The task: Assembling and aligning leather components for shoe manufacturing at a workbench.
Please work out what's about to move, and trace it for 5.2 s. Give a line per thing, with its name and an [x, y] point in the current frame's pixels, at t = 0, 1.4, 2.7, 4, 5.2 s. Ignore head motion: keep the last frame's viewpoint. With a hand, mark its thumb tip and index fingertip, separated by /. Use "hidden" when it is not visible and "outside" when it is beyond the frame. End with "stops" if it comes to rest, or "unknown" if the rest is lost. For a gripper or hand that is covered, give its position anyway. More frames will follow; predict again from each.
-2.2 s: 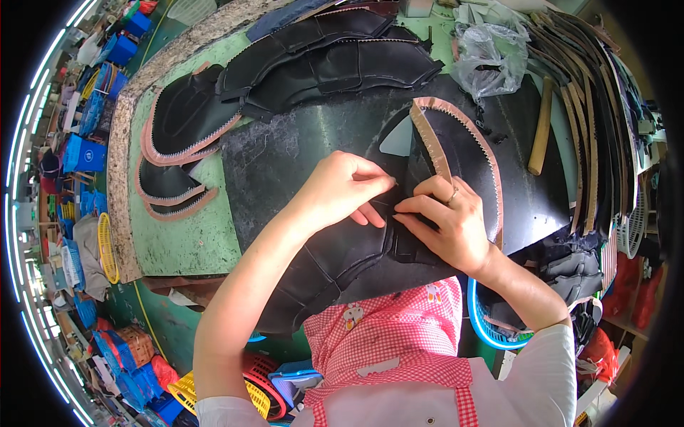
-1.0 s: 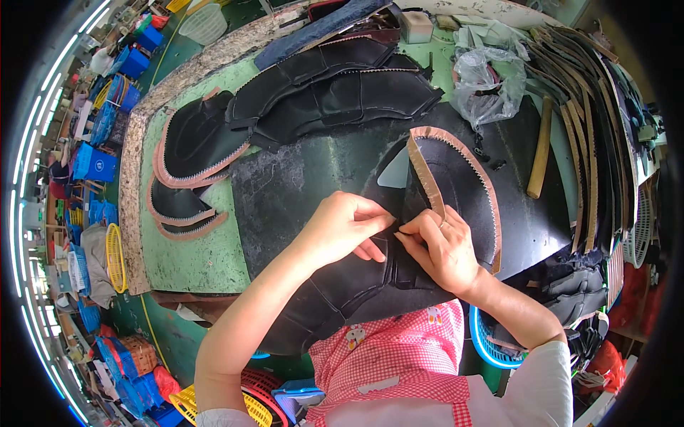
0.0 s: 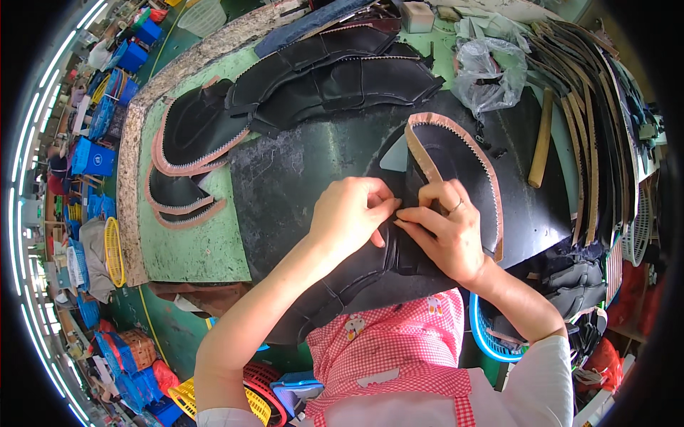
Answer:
black leather shoe vamp with tan trim: [453, 176] [459, 199] [623, 63] hidden hidden
long black leather shoe side panel: [337, 283] [327, 289] [591, 19] hidden hidden
long black leather shoe side panel: [305, 58] [305, 58] [305, 58] [304, 249] [290, 249]
small black zipper slider: hidden hidden hidden [421, 169] [360, 175]
left hand: [394, 203]/[391, 207] [396, 208]/[392, 201] [325, 46]/[326, 33] [365, 186]/[356, 158] [365, 187]/[361, 186]
right hand: [407, 225]/[408, 217] [401, 304]/[397, 287] unknown

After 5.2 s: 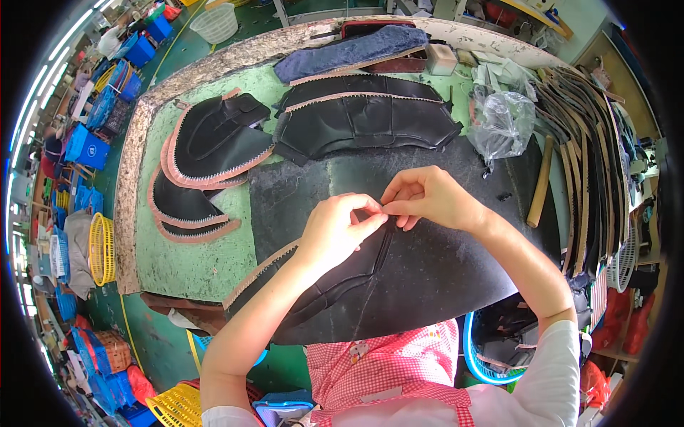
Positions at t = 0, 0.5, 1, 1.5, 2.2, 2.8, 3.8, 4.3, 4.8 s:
long black leather shoe side panel: [326, 280] [320, 283] [352, 287] [352, 287] [352, 287] [352, 287] [352, 287] [352, 287] [338, 286]
black leather shoe vamp with tan trim: [217, 139] [217, 139] [220, 141] [253, 104] [427, 221] [450, 200] [452, 188] [451, 189] [450, 183]
left hand: [384, 221]/[378, 219] [383, 215]/[381, 214] [192, 150]/[169, 151] [195, 84]/[188, 62] [398, 178]/[404, 153] [416, 195]/[412, 189] [413, 229]/[410, 221] [411, 225]/[408, 216] [365, 219]/[366, 208]
right hand: [389, 206]/[387, 203] [395, 213]/[393, 211] [433, 213]/[427, 210] [483, 220]/[479, 195] [408, 263]/[415, 254] [442, 231]/[440, 238] [452, 210]/[432, 203] [428, 234]/[419, 218] [418, 226]/[424, 208]

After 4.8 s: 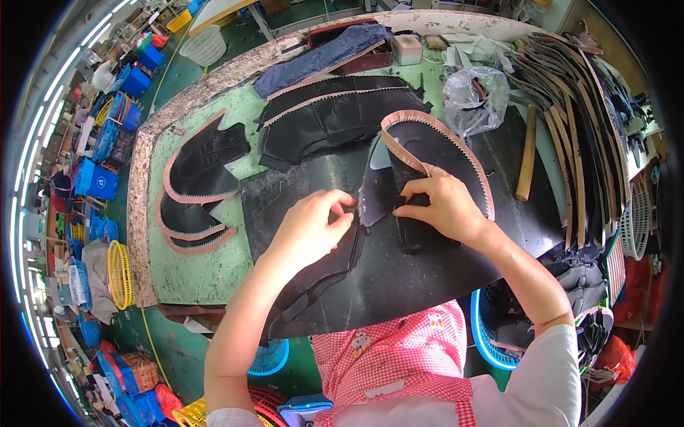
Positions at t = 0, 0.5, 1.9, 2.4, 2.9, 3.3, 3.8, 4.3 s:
long black leather shoe side panel: [310, 272] [324, 266] [323, 271] [324, 272] [326, 272] [326, 273] [321, 270] [322, 278]
black leather shoe vamp with tan trim: [430, 169] [428, 171] [419, 181] [419, 181] [419, 181] [418, 181] [421, 173] [416, 172]
small black zipper slider: hidden [387, 205] [380, 219] [382, 220] [382, 223] [386, 224] [384, 214] hidden
left hand: [347, 214]/[349, 203] [376, 199]/[380, 200] [373, 220]/[377, 218] [375, 221]/[376, 220] [377, 224]/[378, 223] [380, 223]/[378, 224] [378, 213]/[379, 215] [375, 207]/[379, 210]
right hand: [401, 214]/[406, 197] [402, 220]/[407, 206] [388, 236]/[394, 223] [389, 234]/[394, 223] [389, 235]/[394, 225] [388, 237]/[392, 226] [399, 232]/[397, 213] [391, 225]/[388, 213]

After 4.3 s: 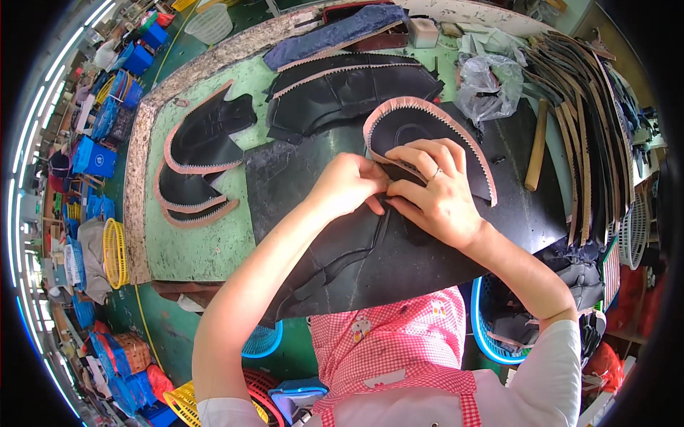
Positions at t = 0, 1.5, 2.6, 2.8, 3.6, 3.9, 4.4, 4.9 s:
left hand: [384, 184]/[387, 188] [384, 175]/[382, 177] [381, 187]/[383, 186] [384, 179]/[384, 181] [392, 164]/[394, 166] [386, 160]/[390, 161] [390, 162]/[400, 159] [373, 155]/[369, 149]
right hand: [401, 202]/[399, 189] [409, 247]/[398, 240] [396, 205]/[391, 197] [404, 192]/[402, 184] [408, 183]/[400, 164] [397, 194]/[383, 164] [399, 199]/[377, 156] [398, 188]/[382, 156]

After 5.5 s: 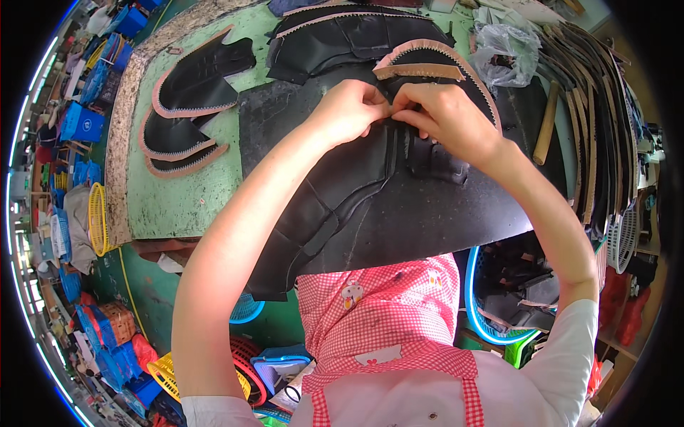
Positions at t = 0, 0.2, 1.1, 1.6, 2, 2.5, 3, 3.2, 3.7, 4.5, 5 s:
long black leather shoe side panel: [329, 194] [329, 199] [331, 210] [335, 204] [332, 205] stops
small black zipper slider: hidden hidden hidden hidden hidden [392, 148] [395, 127] hidden hidden hidden hidden
left hand: [390, 112]/[384, 119] [386, 112]/[383, 121] [383, 112]/[395, 116] [379, 106]/[370, 102] [375, 103]/[367, 99] [374, 108]/[364, 107] [376, 102]/[369, 106] [387, 108]/[379, 106] [381, 102]/[380, 106] [379, 107]/[377, 114] [380, 110]/[377, 116]
right hand: [401, 115]/[404, 109] [396, 116]/[400, 113] [394, 119]/[398, 111] [396, 118]/[397, 109] [393, 118]/[383, 113] [402, 148]/[421, 130] [407, 131]/[413, 123] [399, 142]/[400, 135] [395, 133]/[402, 116] [395, 126]/[397, 113] [397, 121]/[398, 110]

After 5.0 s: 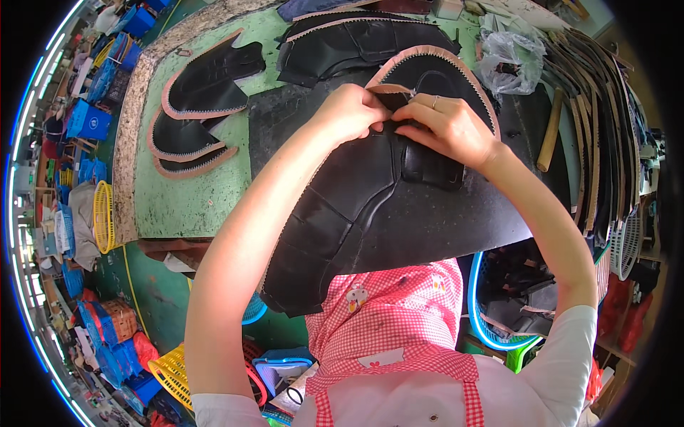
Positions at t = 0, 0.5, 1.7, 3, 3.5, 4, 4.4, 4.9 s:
black leather shoe vamp with tan trim: [438, 109] [437, 110] [442, 114] [445, 120] [444, 125] [442, 121] [435, 117] [436, 118]
left hand: [387, 116]/[385, 122] [386, 117]/[383, 121] [392, 144]/[383, 123] [386, 122]/[386, 121] [393, 129]/[390, 130] [387, 127]/[393, 122] [377, 129]/[383, 131] [378, 133]/[383, 136]
right hand: [404, 128]/[405, 116] [402, 128]/[404, 117] [397, 122]/[400, 116] [405, 133]/[412, 122] [405, 159]/[428, 145] [406, 155]/[423, 151] [404, 160]/[421, 155] [403, 166]/[415, 152]

